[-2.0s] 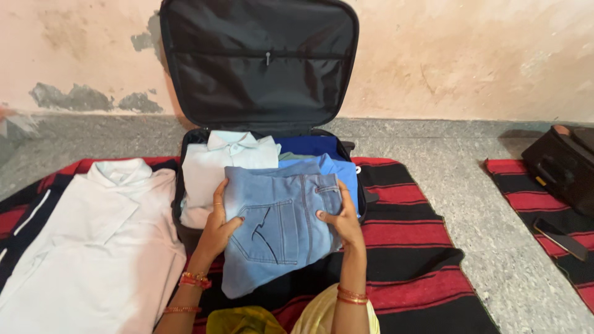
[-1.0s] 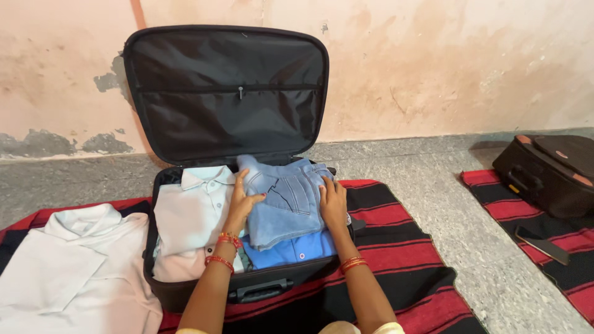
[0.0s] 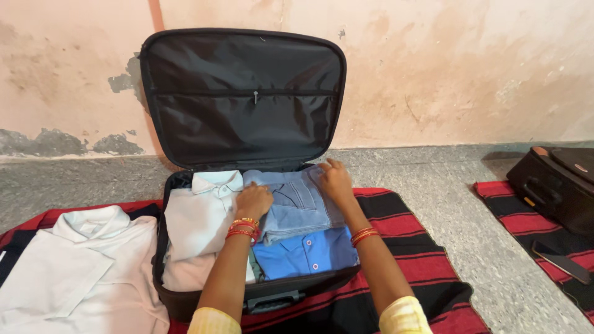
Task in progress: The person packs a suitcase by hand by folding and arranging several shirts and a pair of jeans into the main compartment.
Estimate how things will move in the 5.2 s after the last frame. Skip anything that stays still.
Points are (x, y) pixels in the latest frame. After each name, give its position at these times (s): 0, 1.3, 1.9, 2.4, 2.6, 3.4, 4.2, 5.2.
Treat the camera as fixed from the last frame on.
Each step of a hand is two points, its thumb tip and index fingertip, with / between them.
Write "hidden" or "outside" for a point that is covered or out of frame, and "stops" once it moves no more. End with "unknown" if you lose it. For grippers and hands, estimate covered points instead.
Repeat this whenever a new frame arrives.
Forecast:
white polo shirt: (85, 278) (85, 278) (85, 278) (85, 278) (85, 278) (85, 278) (85, 278) outside
left hand: (268, 192)/(267, 185) (275, 203)/(269, 184) (273, 216)/(261, 187) (271, 217)/(258, 189) (275, 229)/(257, 197) (239, 296)/(237, 272) outside outside
right hand: (322, 179)/(321, 167) (312, 179)/(315, 179) (307, 185)/(308, 176) (300, 207)/(309, 188) (302, 207)/(308, 191) (306, 206)/(309, 192) (304, 207)/(309, 189) (183, 333)/(176, 304)

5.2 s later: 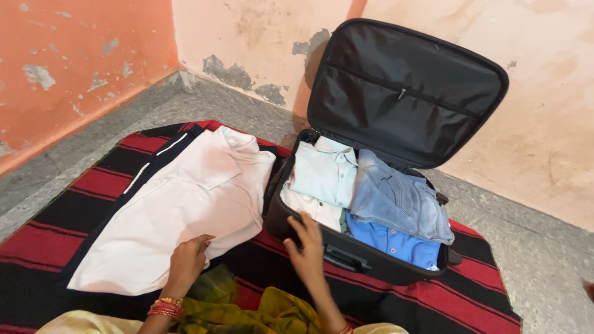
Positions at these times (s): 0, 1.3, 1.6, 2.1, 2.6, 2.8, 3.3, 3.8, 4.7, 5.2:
white polo shirt: (184, 213) (224, 250) (231, 260) (231, 263) (230, 262) (230, 263) (253, 268) (269, 286) (268, 286) (274, 287)
left hand: (204, 245)/(214, 238) (181, 253)/(162, 232) (198, 259)/(200, 229) (211, 252)/(212, 245) (220, 252)/(210, 246) (225, 266)/(218, 244) (176, 230)/(174, 229) (191, 234)/(194, 228) (281, 257)/(283, 246) (282, 252)/(280, 246)
right hand: (288, 240)/(294, 218) (268, 293)/(259, 289) (281, 276)/(269, 272) (247, 239)/(243, 215) (249, 244)/(252, 230) (271, 231)/(273, 226) (386, 229)/(388, 220) (411, 246)/(425, 241) (367, 247)/(373, 231) (332, 268)/(325, 238)

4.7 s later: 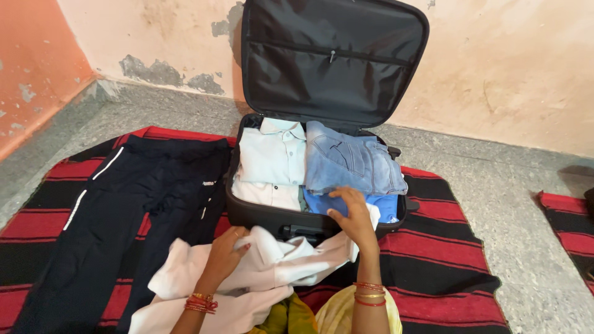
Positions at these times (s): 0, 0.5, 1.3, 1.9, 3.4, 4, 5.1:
white polo shirt: (246, 276) (246, 278) (249, 272) (260, 257) (324, 149) (325, 191) (326, 151)
left hand: (249, 247)/(248, 235) (240, 244)/(237, 239) (208, 260)/(203, 251) (185, 233)/(190, 221) (219, 158)/(232, 146) (191, 219)/(210, 205) (227, 96)/(225, 81)
right hand: (329, 214)/(332, 197) (299, 244)/(285, 216) (307, 222)/(304, 212) (353, 202)/(349, 192) (431, 172)/(423, 159) (449, 245)/(446, 231) (431, 137)/(443, 122)

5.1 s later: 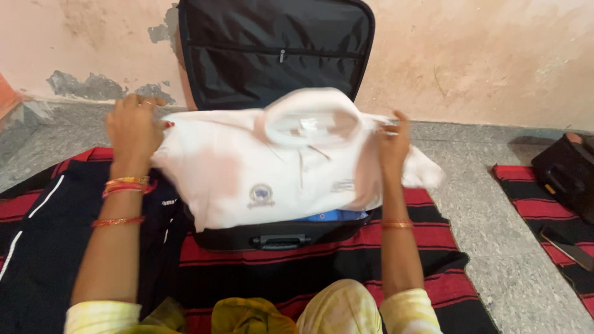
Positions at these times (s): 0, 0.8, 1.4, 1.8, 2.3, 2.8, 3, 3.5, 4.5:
white polo shirt: (283, 167) (286, 177) (281, 177) (283, 181) (280, 188) stops
left hand: (168, 126)/(163, 111) (200, 205)/(197, 206) (196, 214)/(195, 212) (178, 209)/(174, 208) (187, 235)/(180, 235) (228, 230)/(216, 211) (272, 226)/(264, 198) (278, 240)/(275, 201) (277, 236)/(278, 207)
right hand: (385, 137)/(393, 121) (362, 208)/(375, 205) (366, 205)/(373, 205) (393, 202)/(399, 204) (376, 213)/(387, 210) (374, 211)/(381, 205) (353, 209)/(356, 202) (351, 204)/(353, 202) (351, 203)/(353, 201)

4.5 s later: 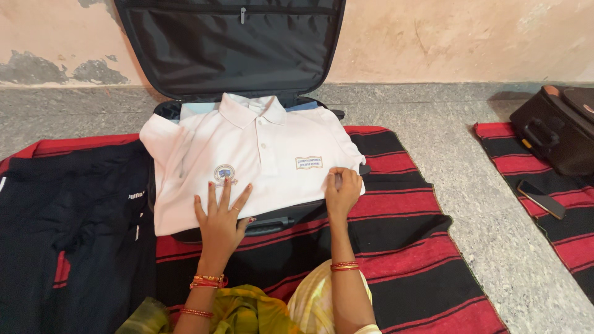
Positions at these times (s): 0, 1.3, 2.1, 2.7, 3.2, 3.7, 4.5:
left hand: (253, 218)/(250, 186) (246, 215)/(251, 188) (238, 213)/(248, 190) (233, 215)/(246, 194) (231, 214)/(243, 197) stops
right hand: (331, 174)/(334, 172) (303, 181)/(297, 167) (319, 177)/(314, 169) (314, 174)/(328, 155) stops

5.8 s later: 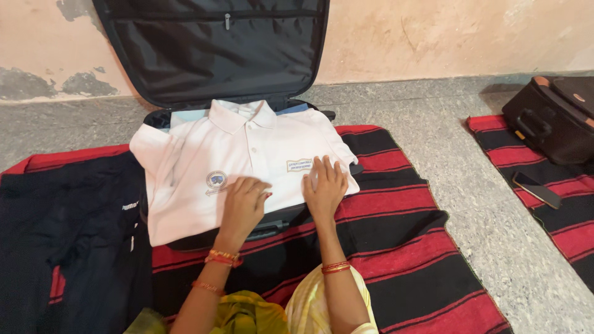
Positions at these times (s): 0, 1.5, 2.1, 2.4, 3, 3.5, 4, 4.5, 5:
left hand: (268, 195)/(268, 187) (283, 198)/(291, 182) stops

